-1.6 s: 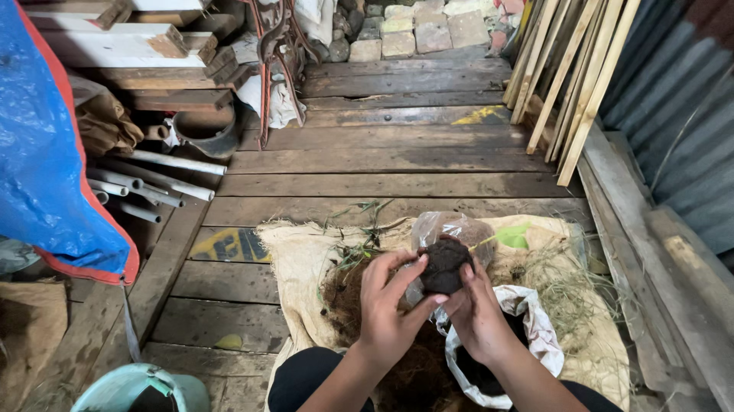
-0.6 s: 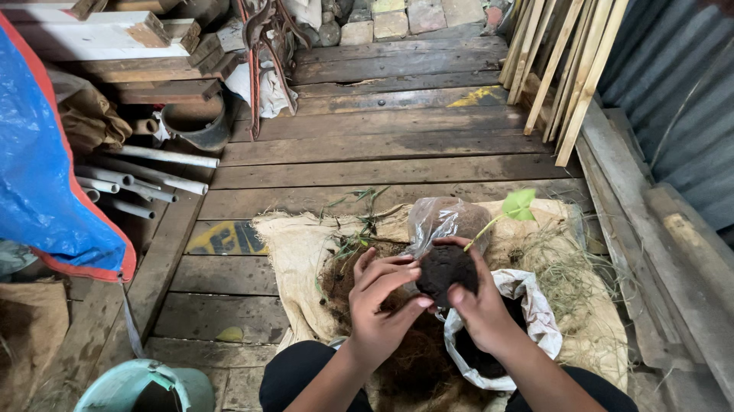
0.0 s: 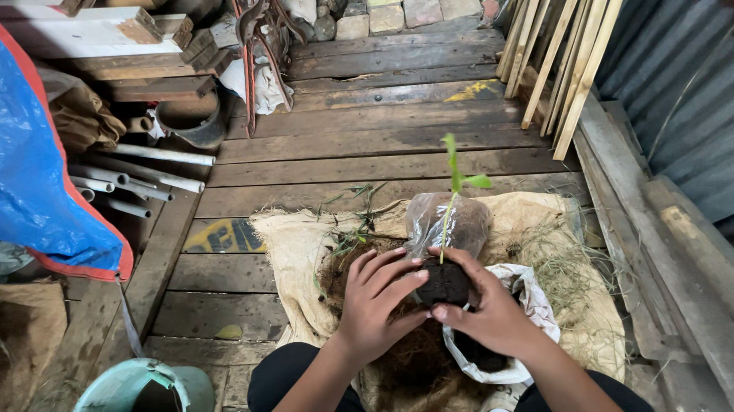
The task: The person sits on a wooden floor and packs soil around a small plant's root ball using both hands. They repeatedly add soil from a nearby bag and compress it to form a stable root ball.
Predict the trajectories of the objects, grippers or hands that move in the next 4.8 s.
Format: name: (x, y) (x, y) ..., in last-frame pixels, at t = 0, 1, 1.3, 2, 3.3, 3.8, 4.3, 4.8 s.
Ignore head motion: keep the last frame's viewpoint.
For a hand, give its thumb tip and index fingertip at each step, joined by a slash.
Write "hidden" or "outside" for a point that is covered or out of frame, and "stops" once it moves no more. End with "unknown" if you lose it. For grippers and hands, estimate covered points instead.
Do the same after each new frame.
green seedling with soil root ball: (443, 284) (443, 298) (438, 299) (437, 290) (434, 276) (437, 273) (436, 275) (435, 279)
left hand: (430, 312)/(424, 274) (435, 321)/(430, 288) (431, 322)/(429, 290) (424, 313)/(413, 275) (442, 304)/(419, 253) (436, 299)/(419, 251) (423, 292)/(417, 249) (419, 286)/(416, 252)
right hand: (433, 311)/(433, 254) (432, 319)/(436, 263) (424, 325)/(432, 265) (421, 310)/(433, 263) (474, 265)/(432, 246) (445, 273)/(436, 252) (460, 270)/(439, 244) (442, 280)/(439, 255)

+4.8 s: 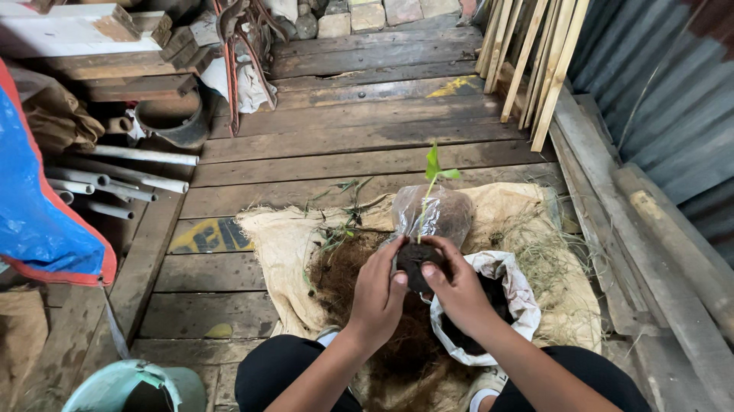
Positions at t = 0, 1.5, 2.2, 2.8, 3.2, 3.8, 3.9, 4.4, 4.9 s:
green seedling with soil root ball: (419, 265) (422, 280) (423, 284) (424, 293) (412, 285) (420, 298) (418, 297) (417, 291) (418, 291)
left hand: (404, 271)/(399, 239) (413, 288)/(418, 258) (416, 294)/(421, 263) (427, 319)/(423, 265) (430, 317)/(407, 263) (432, 327)/(423, 273) (430, 323)/(420, 272) (425, 312)/(419, 266) (431, 329)/(412, 263)
right hand: (425, 266)/(422, 243) (429, 272)/(424, 249) (431, 275)/(428, 249) (442, 286)/(436, 242) (442, 284)/(420, 252) (420, 312)/(415, 250) (415, 325)/(414, 252) (404, 317)/(421, 240) (413, 306)/(414, 261)

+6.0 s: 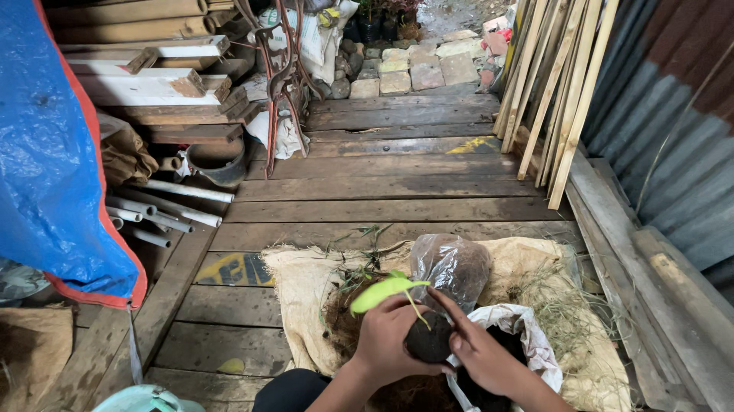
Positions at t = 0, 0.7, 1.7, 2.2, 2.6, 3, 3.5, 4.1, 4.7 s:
green seedling with soil root ball: (430, 336) (440, 324) (449, 331) (412, 325) (433, 354) (439, 367) (434, 371) (425, 359) (413, 363)
left hand: (450, 369)/(433, 315) (453, 358)/(428, 298) (463, 366)/(434, 301) (421, 323)/(408, 310) (431, 346)/(436, 336) (425, 351)/(446, 345) (422, 351)/(440, 355) (412, 340)/(429, 343) (399, 338)/(415, 347)
right hand: (454, 336)/(432, 291) (448, 317)/(437, 304) (456, 320)/(445, 314) (459, 323)/(429, 312) (493, 315)/(479, 308) (512, 368)/(517, 358) (478, 389)/(480, 348) (493, 377)/(481, 360) (483, 365)/(484, 349)

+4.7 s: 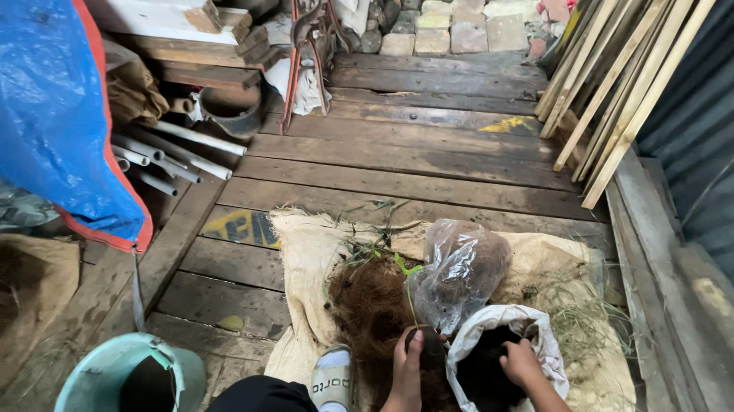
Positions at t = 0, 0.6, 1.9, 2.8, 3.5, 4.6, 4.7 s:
green seedling with soil root ball: (427, 348) (417, 344) (418, 344) (444, 347) stops
left hand: (415, 322)/(430, 331) (403, 324)/(421, 325) (406, 318)/(422, 327) (430, 322)/(448, 331) stops
right hand: (497, 353)/(500, 337) (511, 340)/(507, 339) (508, 333)/(513, 329) (540, 324)/(553, 330) (549, 312)/(562, 325) (534, 342)/(540, 336) (535, 338)/(541, 332)

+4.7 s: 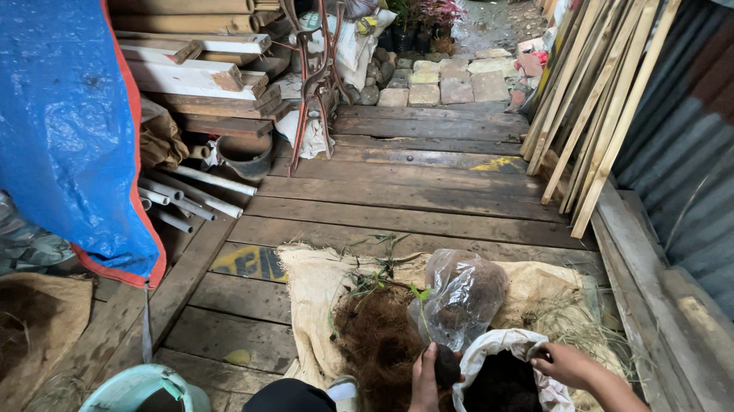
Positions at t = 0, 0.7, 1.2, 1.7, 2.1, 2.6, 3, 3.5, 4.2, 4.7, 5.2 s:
green seedling with soil root ball: (444, 366) (440, 362) (440, 360) (442, 360) (442, 361) (444, 367) (442, 362) (448, 357) (451, 347) (430, 357) (433, 366)
handful of dark soil: (542, 356) (541, 341) (544, 351) (547, 351) (543, 349) (543, 352) (539, 352) (535, 351) (541, 316) (550, 301) (537, 327)
left hand: (429, 340)/(448, 349) (419, 344)/(440, 342) (419, 341)/(440, 336) (422, 342)/(441, 337) (421, 341)/(440, 337) (433, 341)/(441, 345) (432, 339)/(442, 344) (433, 334)/(447, 339) (428, 327)/(448, 332) (406, 334)/(432, 344) (413, 344)/(435, 351)
right hand: (531, 361)/(537, 356) (530, 339)/(536, 345) (538, 357)/(541, 358) (532, 355)/(541, 359) (527, 348)/(538, 357) (529, 353)/(541, 358) (533, 364)/(532, 351) (530, 353)/(533, 356) (529, 318)/(532, 314) (539, 301)/(549, 292) (531, 335)/(530, 316)

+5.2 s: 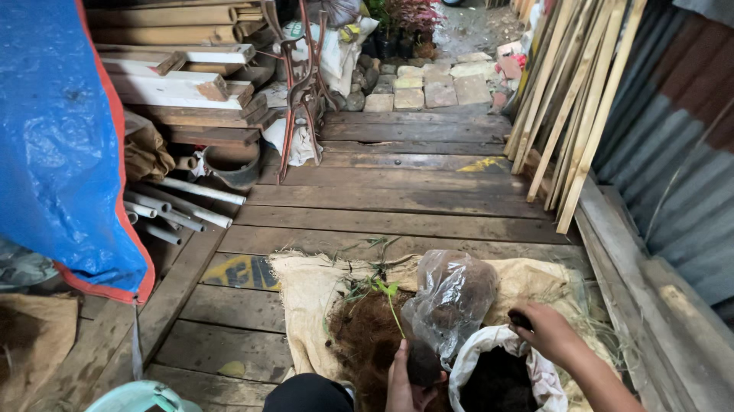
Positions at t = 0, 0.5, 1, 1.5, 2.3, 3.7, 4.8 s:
green seedling with soil root ball: (422, 363) (420, 366) (423, 363) (420, 364) (414, 362) (411, 340) (404, 352)
handful of dark soil: (520, 319) (517, 331) (517, 331) (513, 342) (519, 347) (432, 333) hidden
left hand: (402, 342)/(423, 349) (399, 342)/(424, 349) (402, 340)/(425, 346) (399, 341)/(423, 347) (400, 341)/(413, 346) (398, 334)/(403, 316) (385, 352)/(397, 332)
right hand: (514, 327)/(512, 310) (506, 336)/(520, 335) (506, 334)/(512, 333) (511, 345)/(517, 343) (520, 353)/(514, 333) (431, 345)/(430, 321) (417, 371)/(417, 356)

